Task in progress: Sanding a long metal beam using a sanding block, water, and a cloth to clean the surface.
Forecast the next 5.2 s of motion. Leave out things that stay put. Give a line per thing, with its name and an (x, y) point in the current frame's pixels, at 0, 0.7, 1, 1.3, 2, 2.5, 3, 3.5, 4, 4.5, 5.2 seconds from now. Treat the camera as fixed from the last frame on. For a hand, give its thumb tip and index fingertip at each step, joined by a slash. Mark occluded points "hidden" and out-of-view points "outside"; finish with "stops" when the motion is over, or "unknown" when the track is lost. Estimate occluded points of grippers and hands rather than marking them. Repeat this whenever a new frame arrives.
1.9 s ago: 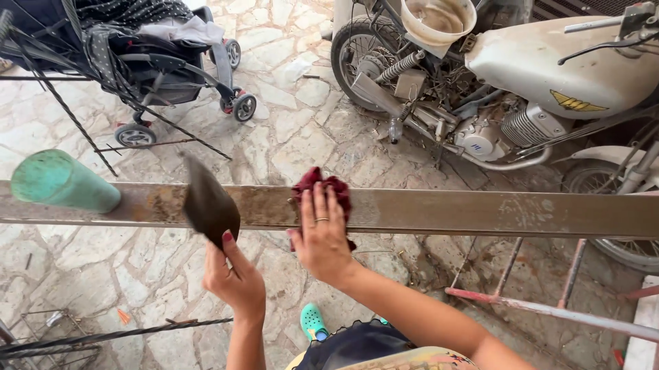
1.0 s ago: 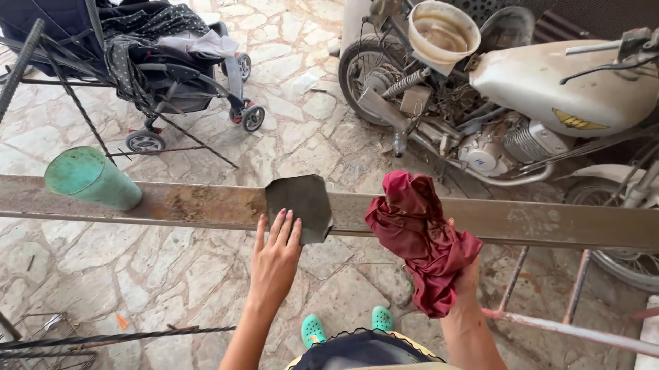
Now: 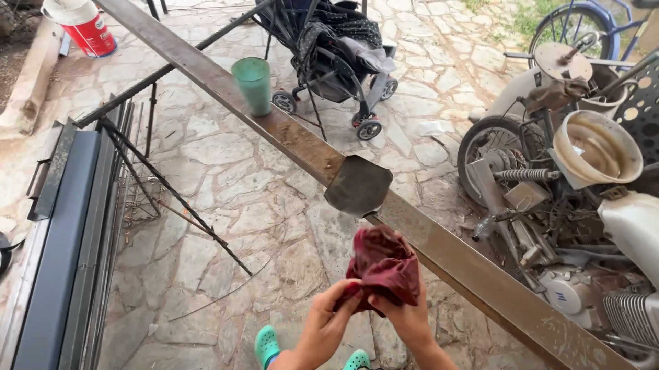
dark sandpaper sheet: (358, 186) (358, 186) (358, 186) (355, 185) (335, 65) (248, 53) (249, 78) (271, 90) (263, 85) (235, 64) (358, 150)
dark red cloth: (383, 269) (180, 313) (166, 321) (173, 298) (199, 245) (166, 196) (148, 149) (153, 163) (153, 162) (162, 162) (173, 113)
left hand: (360, 296)/(368, 290) (176, 300)/(196, 291) (162, 296)/(172, 294) (165, 274)/(172, 276) (195, 226)/(203, 226) (171, 182)/(175, 184) (157, 135)/(161, 139) (162, 152)/(165, 152) (161, 149)/(164, 150) (173, 154)/(174, 150) (184, 103)/(184, 98)
right hand: (367, 294)/(399, 237) (164, 328)/(179, 307) (237, 274)/(251, 257) (337, 214)/(352, 203) (346, 55)/(352, 61) (248, 38)/(252, 45) (237, 71)/(247, 78) (271, 95)/(268, 94) (265, 88)/(259, 88) (230, 59)/(236, 60) (342, 167)/(343, 168)

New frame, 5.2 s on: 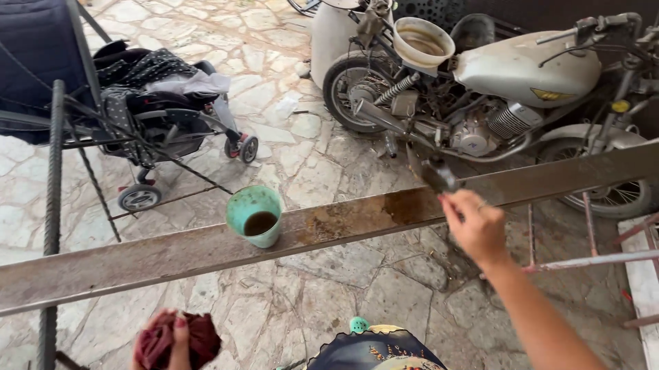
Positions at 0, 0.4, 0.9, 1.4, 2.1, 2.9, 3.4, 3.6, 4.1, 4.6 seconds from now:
dark sandpaper sheet: (432, 173) (415, 202) (445, 183) (408, 191) (396, 194) (418, 216) (444, 199) (398, 213) (414, 221) (422, 203)
dark red cloth: (178, 340) (159, 207) (164, 204) (174, 204) (170, 197) (170, 202) stops
left hand: (179, 315)/(164, 311) (164, 196)/(147, 190) (172, 201)/(151, 191) (184, 204)/(165, 194) (187, 196)/(164, 195) (189, 202)/(161, 193) stops
right hand: (442, 198)/(444, 198) (417, 212)/(419, 195) (407, 184)/(432, 159) (372, 195)/(398, 166) (373, 210)/(380, 177) (390, 218)/(407, 183) (406, 196)/(430, 169) (366, 215)/(392, 177) (372, 227)/(397, 185) (379, 205)/(407, 172)

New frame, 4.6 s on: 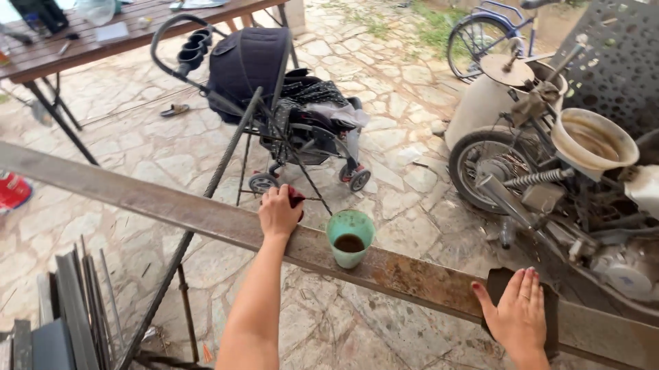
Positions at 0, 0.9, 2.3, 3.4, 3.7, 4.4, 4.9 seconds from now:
dark sandpaper sheet: (520, 308) (478, 292) (564, 344) (521, 331) (601, 339) outside (649, 341)
right hand: (467, 285)/(515, 267) (439, 278)/(478, 254) (495, 317)/(546, 298) (468, 319)/(523, 289) (530, 339)/(596, 322) (603, 333)/outside (569, 291)/(625, 290)

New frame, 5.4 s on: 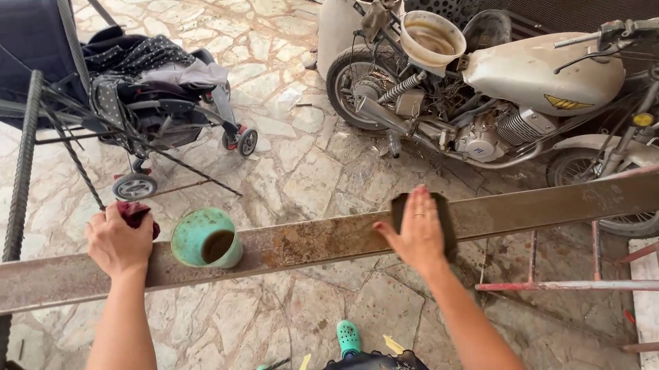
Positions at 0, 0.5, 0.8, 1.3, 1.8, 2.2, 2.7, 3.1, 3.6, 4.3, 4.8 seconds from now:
dark sandpaper sheet: (423, 226) (402, 236) (409, 229) (401, 250) (449, 232) (412, 251) (398, 241) (390, 237) (431, 227) (413, 240) (402, 254)
dark red cloth: (135, 217) (137, 220) (140, 217) (137, 216) (137, 216) (140, 219) (140, 219) (140, 216) (142, 215) (146, 218) (119, 309)
left hand: (147, 214)/(123, 212) (149, 213)/(123, 212) (149, 212)/(125, 212) (151, 211)/(126, 210) (151, 211)/(122, 207) (151, 212)/(122, 209) (156, 215)/(126, 211) (155, 217)/(125, 209) (156, 217)/(127, 208) (156, 213)/(128, 209) (92, 301)/(88, 304)
right hand: (369, 232)/(405, 195) (356, 270)/(375, 214) (360, 268)/(376, 211) (366, 290)/(377, 227) (406, 242)/(438, 203) (371, 259)/(402, 218) (351, 260)/(379, 210) (347, 257)/(374, 209) (375, 230)/(414, 195) (361, 255)/(386, 209) (371, 272)/(383, 218)

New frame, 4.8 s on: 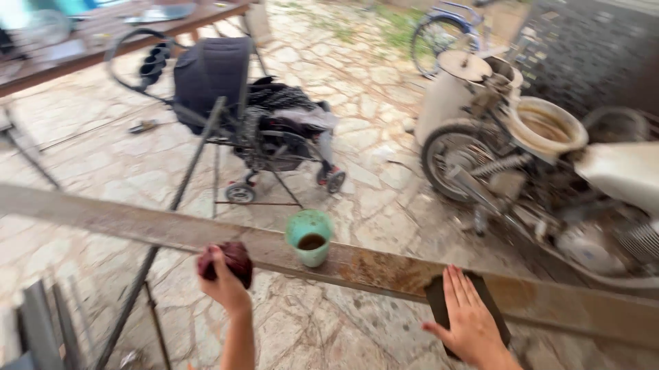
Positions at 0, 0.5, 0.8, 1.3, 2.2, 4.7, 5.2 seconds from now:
dark sandpaper sheet: (466, 310) (478, 302) (467, 304) (483, 310) (542, 316) (539, 321) (539, 321)
dark red cloth: (227, 264) (288, 365) outside (349, 366) (395, 263) (397, 268) (397, 268)
left hand: (216, 249)/(210, 252) (276, 349)/(274, 341) (297, 357)/(291, 351) (363, 351)/(355, 338) (443, 289)/(423, 246) unknown
right hand: (430, 318)/(455, 269) (438, 314)/(458, 267) (426, 310)/(453, 265) (438, 301)/(478, 273) (495, 294)/(542, 282) outside outside

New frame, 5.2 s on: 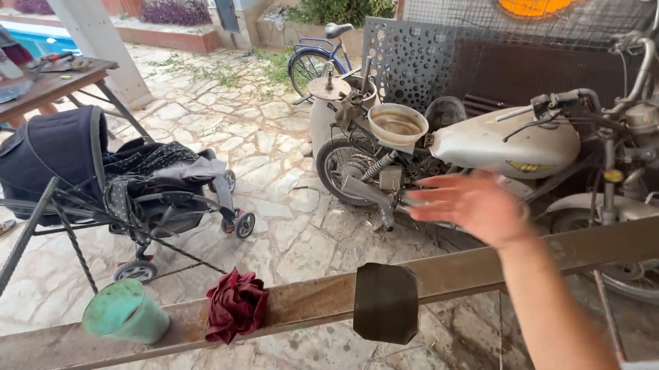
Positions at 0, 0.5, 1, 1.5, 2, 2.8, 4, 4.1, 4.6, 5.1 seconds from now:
dark sandpaper sheet: (386, 303) (386, 303) (382, 288) (419, 275) (427, 264) (450, 267) (274, 327) (311, 312) (256, 315) (277, 310)
dark red cloth: (236, 305) (236, 305) (249, 298) (247, 296) (246, 297) (243, 298) outside outside (73, 321) (87, 316)
right hand: (467, 205)/(437, 184) (377, 302)/(390, 264) (346, 299)/(375, 259) (366, 280)/(409, 251) (372, 271)/(415, 240) (406, 279)/(432, 241) (248, 369)/(259, 294) (272, 342)/(297, 280) (221, 350)/(245, 289) (236, 337)/(272, 280)

